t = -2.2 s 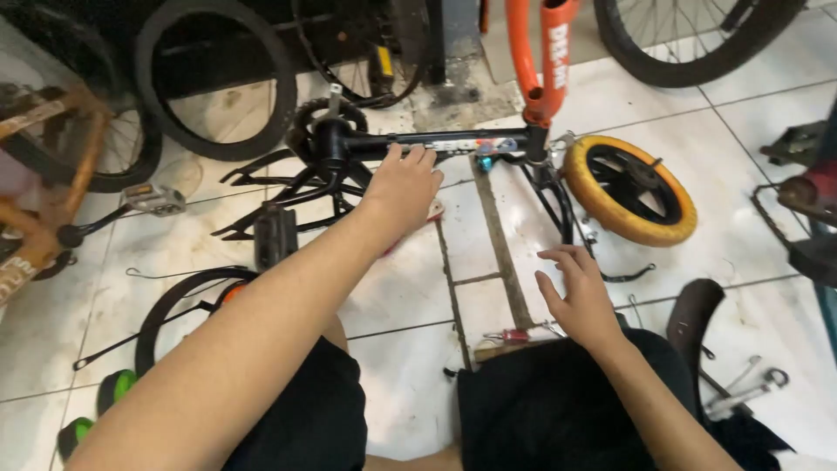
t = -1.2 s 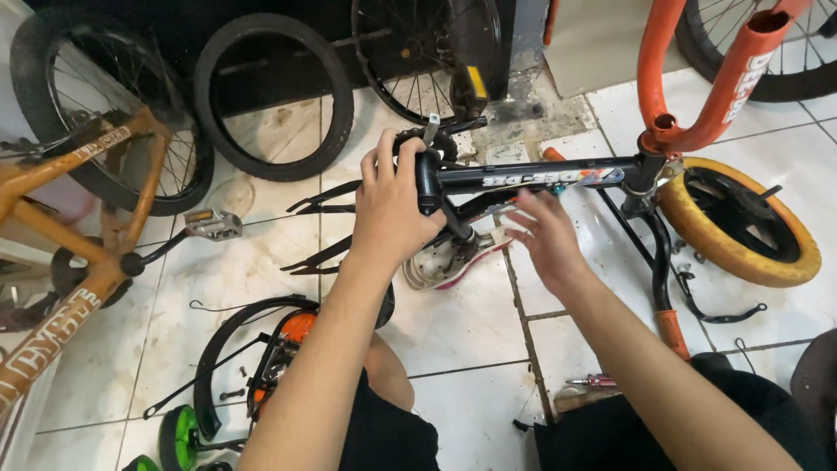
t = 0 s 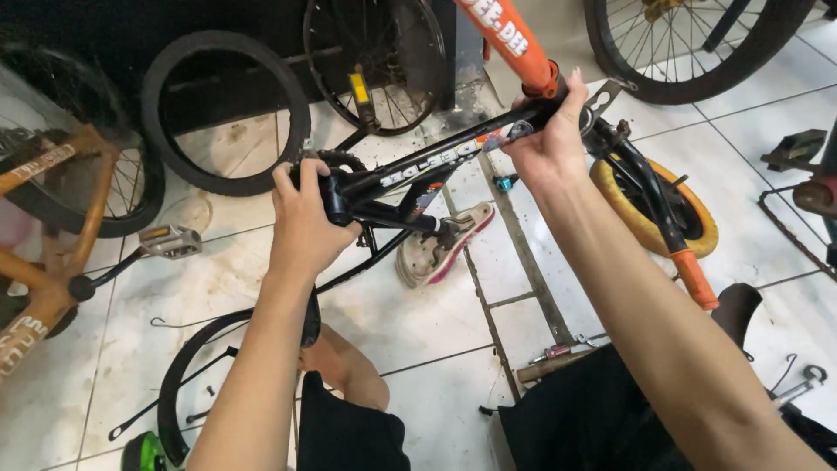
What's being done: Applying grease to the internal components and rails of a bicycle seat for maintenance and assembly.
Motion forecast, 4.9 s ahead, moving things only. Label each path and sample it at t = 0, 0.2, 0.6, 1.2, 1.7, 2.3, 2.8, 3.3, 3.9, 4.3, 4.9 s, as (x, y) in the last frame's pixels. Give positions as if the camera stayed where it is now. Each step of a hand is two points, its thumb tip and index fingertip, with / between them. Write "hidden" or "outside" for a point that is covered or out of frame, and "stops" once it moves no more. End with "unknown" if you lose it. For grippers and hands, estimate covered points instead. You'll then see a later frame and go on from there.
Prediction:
black child's bike frame with orange fork: (412, 170) (433, 177) (477, 186) (474, 181) (487, 185) (490, 185) (479, 193) (463, 196) (460, 181) (413, 187) (412, 207)
pink bicycle saddle with seat post: (442, 246) (481, 248) (551, 257) (568, 268) (579, 268) (569, 279) (589, 239) (573, 243) (653, 173) (612, 144) (569, 119)
left hand: (350, 229)/(327, 172) (378, 236)/(349, 187) (431, 248)/(398, 209) (594, 180)/(606, 152) (584, 97)/(587, 35) (560, 66)/(581, 39) (556, 62)/(554, 61) (562, 70)/(566, 77) (432, 87)/(401, 61) (339, 123)/(292, 90) (296, 191)/(263, 184)
right hand: (581, 71)/(543, 85) (605, 52)/(565, 68) (643, 37)/(607, 57) (646, 36)/(611, 70) (677, 54)/(618, 76) (555, 152)/(542, 141) (571, 259)/(592, 233) (556, 275)/(569, 255) (601, 223)/(641, 189) (580, 206)/(622, 159) (577, 185)/(609, 120)

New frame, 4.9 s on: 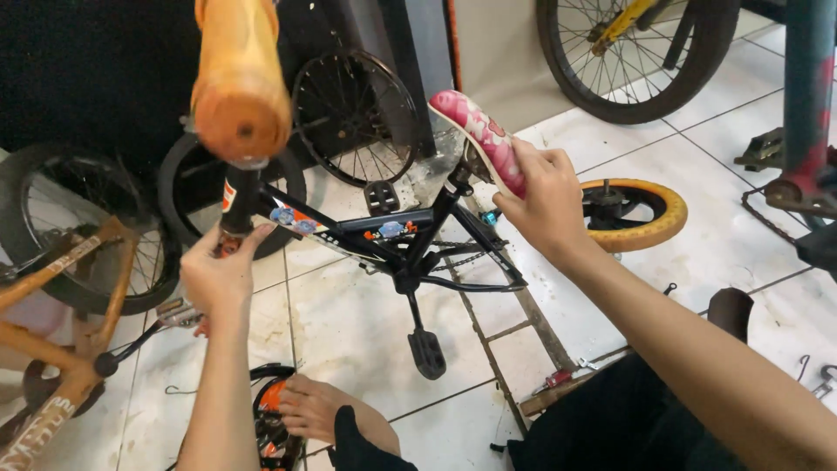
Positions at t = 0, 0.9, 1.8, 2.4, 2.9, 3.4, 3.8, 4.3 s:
black child's bike frame with orange fork: (373, 233) (402, 260) (386, 283) (442, 257) stops
pink bicycle saddle with seat post: (484, 141) (518, 192) (525, 207) (513, 204) (511, 193) (513, 188) (515, 190) (515, 198)
left hand: (271, 233)/(243, 231) (336, 268)/(328, 270) (509, 233)/(478, 176) (491, 209)/(463, 190) (491, 191)/(465, 175) (486, 183)/(457, 173) (484, 165)/(458, 156) (477, 159)/(454, 160)
right hand: (500, 194)/(511, 138) (521, 223)/(518, 179) (537, 252)/(540, 205) (544, 188)/(571, 173) (561, 189)/(561, 211) (567, 173)/(572, 197) (572, 176)/(575, 205) (572, 186)/(582, 218)

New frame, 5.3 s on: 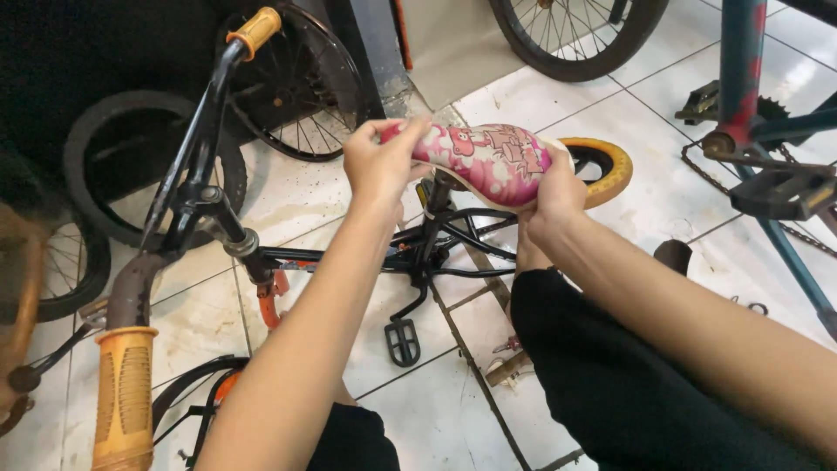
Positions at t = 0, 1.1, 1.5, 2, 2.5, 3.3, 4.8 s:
black child's bike frame with orange fork: (396, 256) (396, 256) (396, 256) (371, 256) (374, 246) (353, 228) (351, 239)
pink bicycle saddle with seat post: (477, 160) (481, 162) (463, 202) (482, 188) (470, 199) (481, 195) (537, 349)
left hand: (427, 118)/(404, 123) (396, 136)/(380, 156) (396, 227)/(388, 237) (375, 281)/(360, 239) (373, 254)/(368, 236) (335, 238)/(336, 215) (549, 307)/(525, 320)
right hand: (550, 139)/(557, 165) (453, 236)/(460, 214) (450, 256)/(467, 249) (470, 241)/(499, 234) (459, 245)/(485, 241) (470, 239)/(491, 234) (651, 411)/(637, 439)

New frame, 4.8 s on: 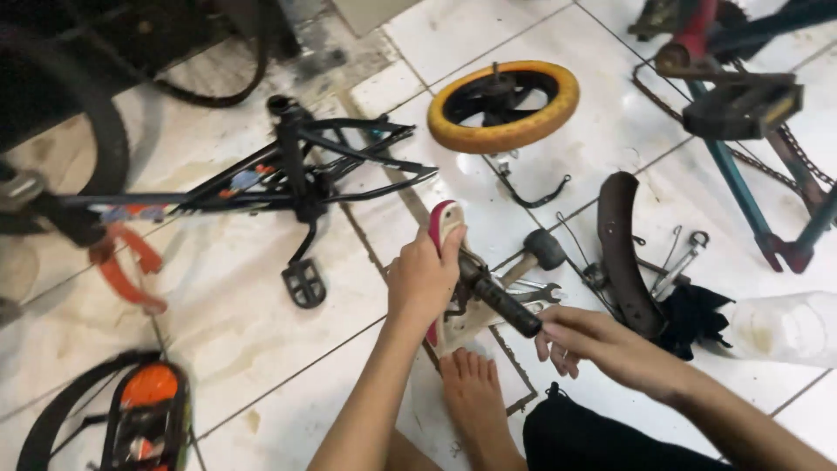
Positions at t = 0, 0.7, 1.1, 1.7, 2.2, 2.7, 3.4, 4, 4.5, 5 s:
pink bicycle saddle with seat post: (449, 275) (529, 286) (539, 301) (552, 313) (549, 320) (496, 293) (357, 333) outside (324, 325) (359, 312)
clear plastic container: (782, 327) (782, 327) (782, 327) (790, 339) (809, 336) (754, 263) (497, 247) (423, 285) (419, 268) (404, 264)
left hand: (458, 231)/(441, 247) (543, 250)/(518, 262) (551, 269)/(527, 279) (568, 291)/(554, 287) (562, 304)/(560, 290) (489, 245)/(497, 243) (334, 295)/(321, 282) (213, 445)/(223, 407) (318, 286)/(329, 273) (343, 273)/(353, 263)
right hand: (548, 326)/(538, 353) (660, 321)/(656, 322) (725, 341)/(736, 330) (740, 354)/(746, 325) (770, 353)/(771, 316) (776, 314)/(739, 252) (523, 297)/(479, 282) (444, 323)/(404, 318) (424, 293)/(389, 255) (451, 273)/(448, 248)

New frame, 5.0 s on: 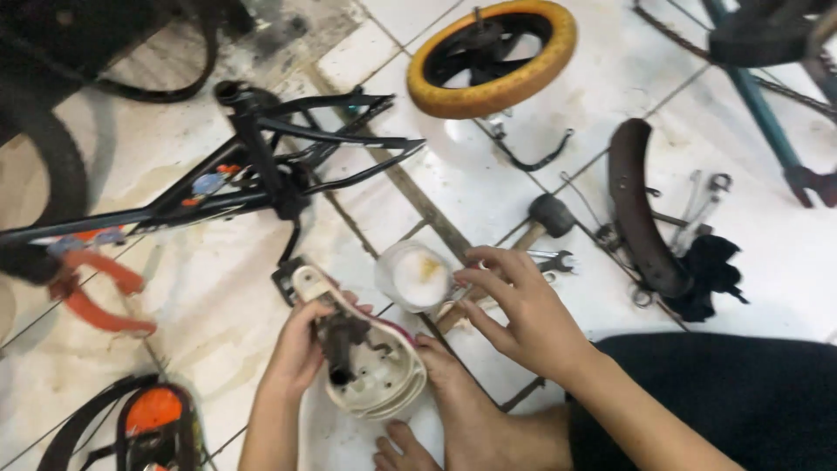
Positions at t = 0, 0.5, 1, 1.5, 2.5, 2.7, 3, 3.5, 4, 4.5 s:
pink bicycle saddle with seat post: (360, 351) (364, 364) (372, 360) (382, 355) (350, 346) (353, 344) stops
black cloth rag: (710, 276) (698, 283) (692, 296) (688, 249) (474, 323) stops
left hand: (331, 309)/(341, 290) (337, 338)/(345, 315) unknown
right hand: (469, 305)/(459, 273) (682, 322)/(707, 276) (698, 319)/(699, 291) (681, 273)/(694, 249) (369, 273)/(338, 280) (379, 279)/(393, 281) (394, 282)/(409, 281) (418, 280)/(425, 275) (411, 266)/(415, 264) (378, 269)/(362, 267)

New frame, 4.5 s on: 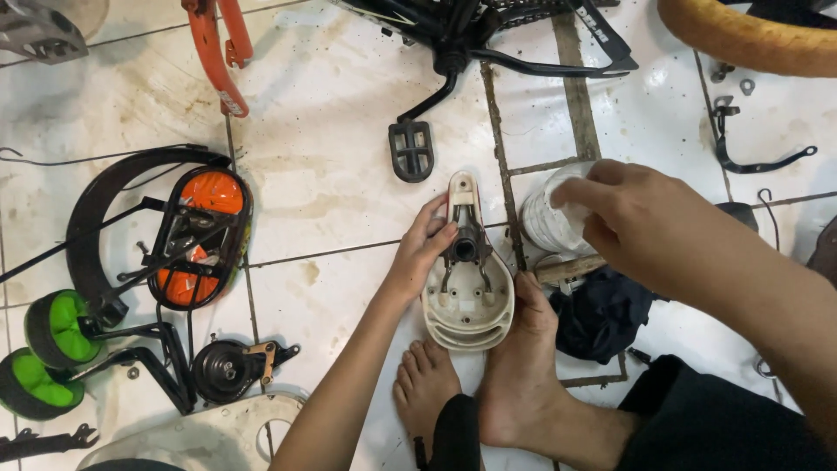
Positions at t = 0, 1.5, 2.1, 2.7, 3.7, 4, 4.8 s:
pink bicycle saddle with seat post: (467, 268) (473, 261) (474, 259) (471, 261) (465, 261) (450, 232) (464, 228)
small yellowish sponge piece: hidden (593, 213) (590, 215) (598, 207) (581, 215) (574, 212) (572, 205)
left hand: (453, 227)/(451, 196) (461, 239)/(452, 190) (428, 238)/(457, 188) (420, 214)/(444, 187) (470, 298)/(473, 224) (465, 285)/(454, 188) (481, 281)/(471, 193)
right hand: (598, 223)/(571, 207) (593, 228)/(588, 188) (583, 222)/(575, 196) (605, 222)/(582, 192) (575, 236)/(565, 212) (586, 224)/(569, 205) (590, 218)/(567, 202)

